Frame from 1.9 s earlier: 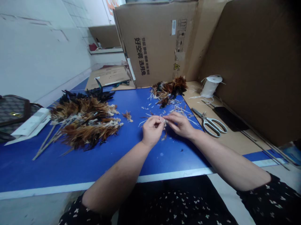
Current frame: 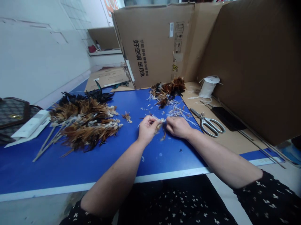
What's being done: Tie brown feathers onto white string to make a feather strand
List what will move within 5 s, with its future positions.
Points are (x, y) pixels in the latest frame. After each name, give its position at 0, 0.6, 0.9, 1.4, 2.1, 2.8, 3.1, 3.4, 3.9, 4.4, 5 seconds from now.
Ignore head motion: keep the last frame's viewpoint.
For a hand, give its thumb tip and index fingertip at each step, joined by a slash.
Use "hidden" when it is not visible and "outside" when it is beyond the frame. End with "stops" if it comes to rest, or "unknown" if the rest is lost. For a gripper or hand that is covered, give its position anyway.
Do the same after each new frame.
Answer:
white-handled scissors: (207, 123) (207, 123) (207, 123) (207, 123) (207, 123) (207, 123) (207, 124) (206, 125) (190, 134) (181, 132) (196, 123)
small brown feather tuft: (160, 126) (165, 127) (167, 132) (163, 131) (165, 131) (159, 129) (159, 128) (159, 127) (159, 126) (160, 129) (157, 127)
long tangled white string: (162, 121) (164, 120) (164, 122) (163, 121) (162, 117) (164, 120) (164, 119) (165, 118) (164, 117) (164, 118) (169, 126)
left hand: (161, 120)/(156, 122) (166, 127)/(165, 118) (167, 125)/(166, 120) (165, 123)/(162, 123) (166, 124)/(163, 124) (162, 119)/(159, 121) (161, 119)/(159, 121) (160, 117)/(158, 119) (159, 117)/(158, 118) (162, 120)/(161, 121) (158, 117)/(158, 117)
right hand: (168, 125)/(168, 125) (169, 121)/(169, 124) (167, 123)/(168, 126) (167, 124)/(166, 125) (165, 121)/(165, 122) (203, 119)/(207, 121) unknown

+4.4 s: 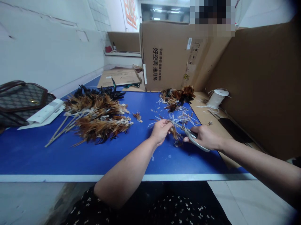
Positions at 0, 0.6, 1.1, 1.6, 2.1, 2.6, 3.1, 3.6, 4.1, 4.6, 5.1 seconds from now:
white-handled scissors: (192, 137) (206, 131) (220, 133) (222, 133) (225, 131) stops
small brown feather tuft: (174, 131) (171, 129) (154, 116) (131, 121) (134, 125) stops
long tangled white string: (175, 122) (179, 130) (179, 130) (179, 130) (184, 129) (186, 133) (180, 138) (181, 138) (181, 137) (180, 136) (184, 127)
left hand: (175, 124)/(173, 124) (172, 120)/(170, 120) (155, 109)/(152, 109) (133, 121)/(134, 121) (169, 126)/(171, 124) (187, 133)/(187, 137) (181, 138)/(182, 140) (175, 130)/(173, 135) (157, 143)/(154, 148) (159, 149)/(157, 152) (159, 148)/(158, 152)
right hand: (185, 139)/(195, 140) (198, 129)/(208, 133) (213, 134)/(226, 140) (213, 133)/(215, 134) (198, 132)/(198, 135) (197, 127)/(196, 131) (198, 137)/(198, 139) (188, 151)/(187, 154) (200, 134)/(197, 134) (198, 128)/(197, 128) (205, 116)/(205, 117)

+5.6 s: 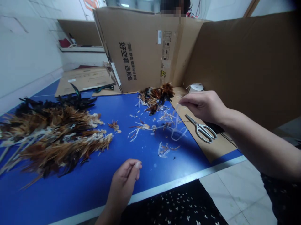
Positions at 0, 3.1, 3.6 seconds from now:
long tangled white string: (177, 125) hidden (88, 119)
string and feather scraps: (166, 118) (156, 118) (153, 109)
right hand: (185, 100)/(182, 103) (149, 143)/(136, 138) (154, 204)/(126, 194)

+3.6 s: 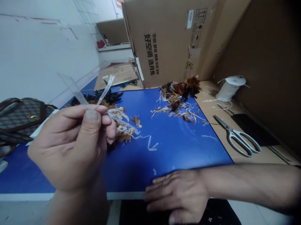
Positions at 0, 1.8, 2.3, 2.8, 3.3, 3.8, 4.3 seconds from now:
long tangled white string: (115, 117) hidden hidden (179, 120) (242, 189) (248, 170) (214, 156)
string and feather scraps: (181, 113) (185, 114) (168, 109) (168, 107) (168, 107) (168, 104) (167, 104)
right hand: (172, 215)/(145, 196) (188, 130)/(195, 119) (173, 117)/(173, 109) (217, 115)/(214, 117) (186, 113)/(194, 106) (178, 102)/(178, 95) (164, 126)/(156, 121)

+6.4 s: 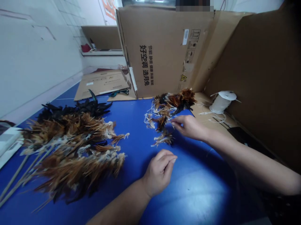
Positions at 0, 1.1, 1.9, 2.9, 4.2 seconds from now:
brown feather bunch: (161, 122) (161, 122) (160, 121) (167, 155) (166, 163)
left hand: (172, 162)/(178, 158) (174, 166)/(181, 161) (172, 163)/(178, 158) (164, 146)/(166, 143) (171, 153)/(167, 148)
right hand: (172, 128)/(172, 130) (169, 132)/(173, 137) (163, 117)/(161, 117) (177, 151)/(171, 149) (173, 147)/(171, 147)

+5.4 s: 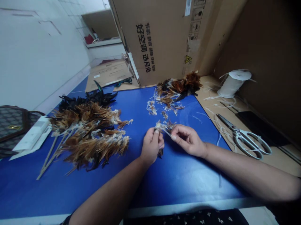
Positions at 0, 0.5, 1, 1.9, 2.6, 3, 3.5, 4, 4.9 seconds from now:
brown feather bunch: (160, 142) (163, 142) (165, 141) (162, 135) (165, 136) (169, 137) (164, 135) (161, 143) (169, 152)
short white string piece: (167, 133) (165, 130) (166, 133) (170, 129) (168, 131) (171, 134) (176, 120) (211, 98) (201, 115)
right hand: (173, 137)/(174, 140) (173, 128)/(172, 130) (168, 136)/(169, 138) (174, 125)/(177, 130) (171, 130)/(171, 133) (172, 132)/(169, 133) (186, 111)/(187, 116) (213, 94)/(215, 90) (168, 136)/(172, 144)

